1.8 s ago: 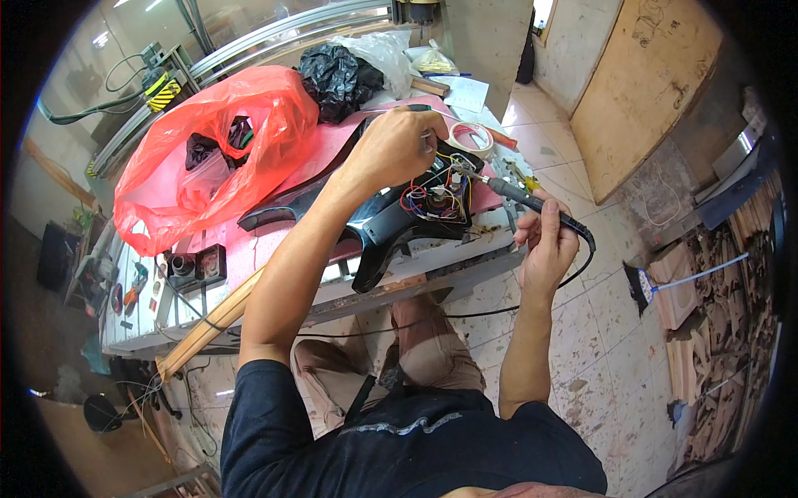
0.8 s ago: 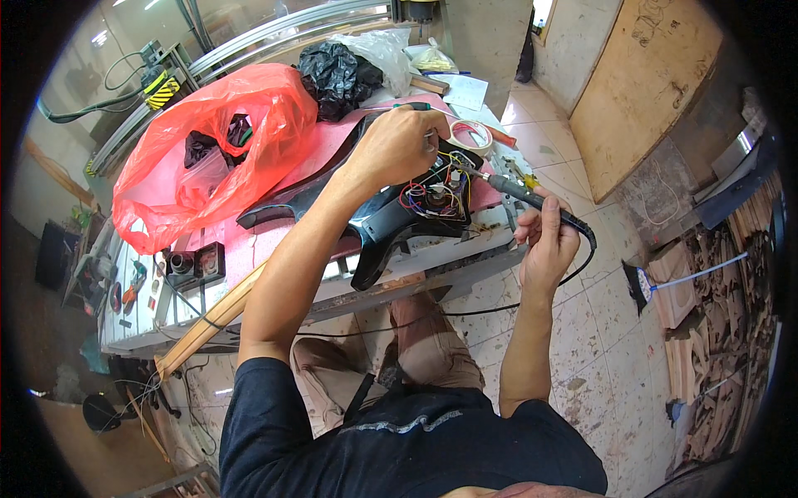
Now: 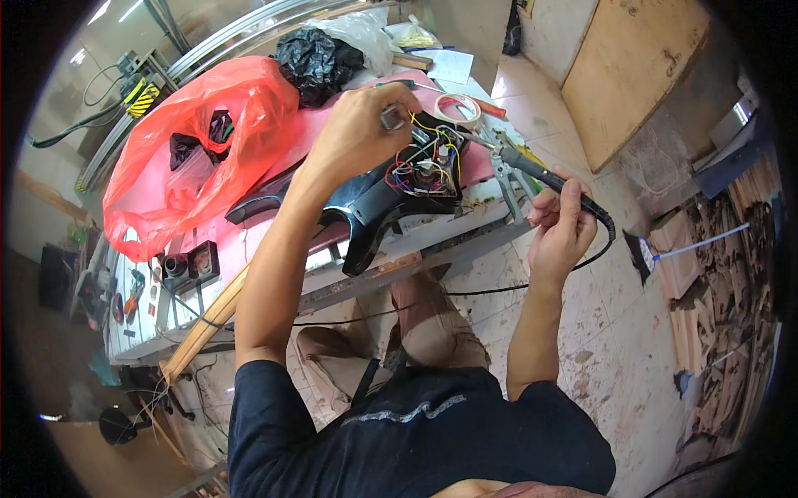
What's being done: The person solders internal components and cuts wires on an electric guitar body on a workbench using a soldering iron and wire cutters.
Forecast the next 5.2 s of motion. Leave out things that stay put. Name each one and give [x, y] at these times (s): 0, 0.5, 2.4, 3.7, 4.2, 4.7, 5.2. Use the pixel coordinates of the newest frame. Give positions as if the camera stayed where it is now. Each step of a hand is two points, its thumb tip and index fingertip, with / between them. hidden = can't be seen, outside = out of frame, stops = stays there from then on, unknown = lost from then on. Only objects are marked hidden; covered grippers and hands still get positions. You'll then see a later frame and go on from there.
soldering iron: [539, 172] [540, 187] [506, 177] stops
small solder spool: [393, 118] [384, 140] hidden hidden hidden hidden hidden
left hand: [409, 126]/[414, 111] [400, 150]/[392, 141] [408, 150]/[405, 145] [408, 153]/[405, 148] stops
right hand: [576, 182]/[554, 171] [579, 194]/[555, 184] [529, 170]/[511, 170] stops

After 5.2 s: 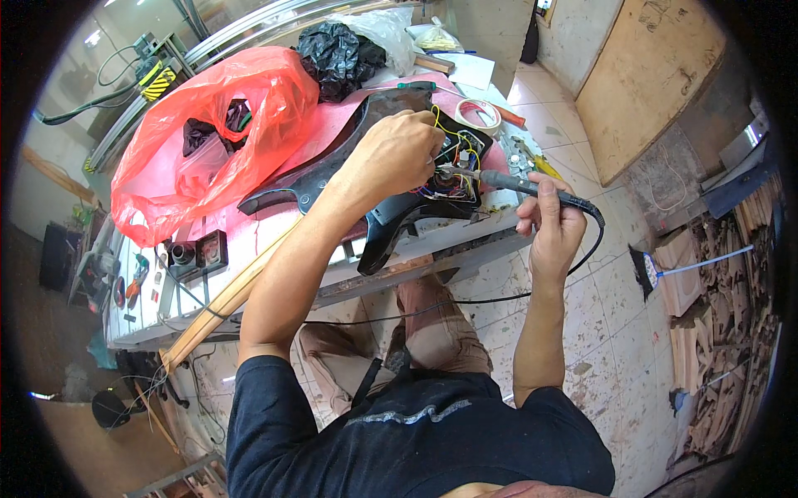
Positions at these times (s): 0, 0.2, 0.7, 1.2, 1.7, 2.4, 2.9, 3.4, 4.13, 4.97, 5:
soldering iron: [524, 187] [525, 187] [579, 194] [592, 195] [603, 215] [595, 225] [566, 235] [540, 221] [518, 210] stops
small solder spool: hidden hidden [261, 190] [238, 233] [251, 245] hidden hidden hidden hidden hidden hidden
left hand: [426, 160]/[424, 154] [426, 160]/[425, 153] [267, 168]/[270, 173] [266, 233]/[247, 221] [424, 173]/[437, 166] [443, 156]/[445, 154] [444, 158]/[439, 150] [450, 163]/[445, 155] [445, 162]/[458, 156] [449, 164]/[448, 164] [450, 163]/[448, 163]
right hand: [547, 181]/[529, 180] [551, 182]/[532, 180] [622, 216]/[599, 198] [631, 223]/[612, 203] [639, 245]/[622, 222] [628, 249]/[612, 230] [603, 248]/[583, 234] [580, 234]/[560, 221] [549, 216]/[534, 207] stops

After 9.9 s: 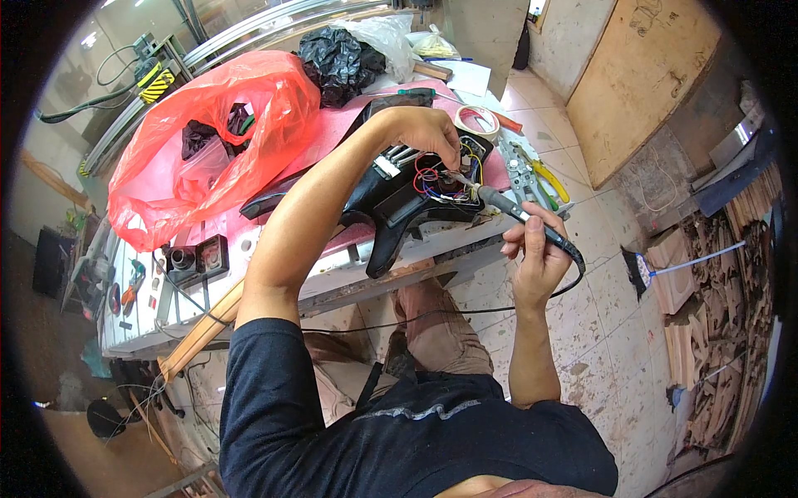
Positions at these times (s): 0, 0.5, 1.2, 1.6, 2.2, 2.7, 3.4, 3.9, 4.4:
soldering iron: [511, 209] [513, 213] hidden hidden [542, 218] [549, 212] [567, 215] [580, 216] [589, 219]

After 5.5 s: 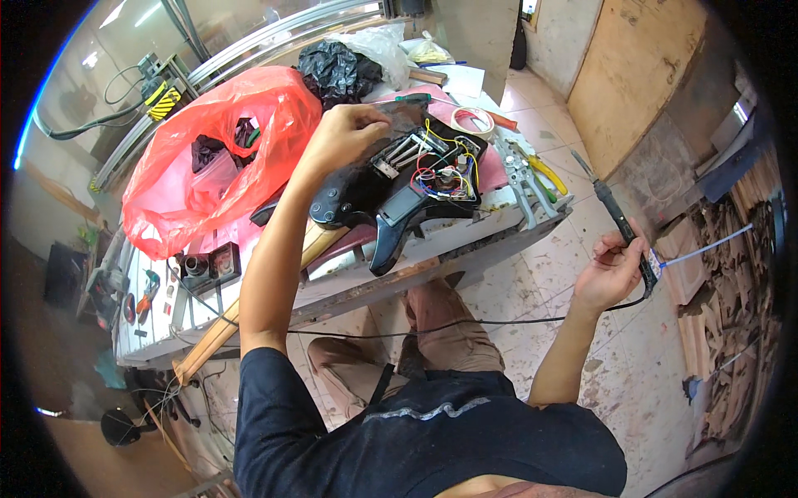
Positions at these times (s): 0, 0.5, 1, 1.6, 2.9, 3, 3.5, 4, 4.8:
soldering iron: [615, 212] [610, 214] [615, 226] [618, 231] [609, 224] [610, 225] [610, 221] [606, 219] [599, 219]
yellow wire: [476, 172] [476, 172] [476, 172] [480, 174] [460, 199] [461, 199] [434, 178] [366, 173] [402, 181]
left hand: [383, 129]/[384, 126] [423, 136]/[406, 143] [454, 146]/[462, 137] [466, 155]/[473, 158] [425, 181]/[432, 176] [427, 179]/[432, 175] [425, 149]/[420, 146] [413, 152]/[416, 136] [437, 159]/[435, 142]
right hand: [642, 242]/[630, 218] [639, 247]/[628, 224] [641, 259]/[630, 236] [645, 262]/[633, 240] [637, 252]/[627, 232] [638, 252]/[627, 232] [640, 250]/[628, 230] [638, 248]/[626, 229] [631, 244]/[619, 226]

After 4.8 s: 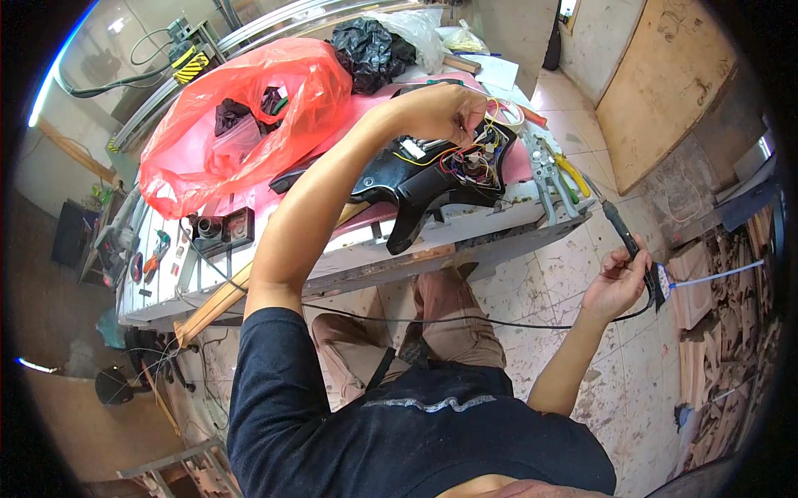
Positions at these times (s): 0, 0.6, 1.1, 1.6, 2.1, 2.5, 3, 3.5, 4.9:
soldering iron: [618, 225] [618, 226] [619, 225] [614, 222] [617, 230] [620, 236] [617, 236] [614, 230] [293, 123]
yellow wire: [426, 162] [430, 160] [429, 161] [429, 168] [433, 177] [424, 153] [413, 197] [414, 190] hidden
left hand: [464, 145]/[464, 128] [471, 144]/[471, 127] [471, 145]/[472, 128] [462, 138]/[461, 123] [464, 141]/[465, 134] [442, 106]/[436, 103] [452, 161]/[453, 159] [447, 160]/[451, 154] [443, 166]/[436, 146]
right hand: [647, 255]/[637, 235] [646, 255]/[636, 235] [647, 254]/[637, 234] [643, 250]/[631, 231] [644, 255]/[632, 236] [646, 263]/[635, 243] [643, 263]/[633, 244] [646, 260]/[632, 239] [329, 88]/[309, 96]

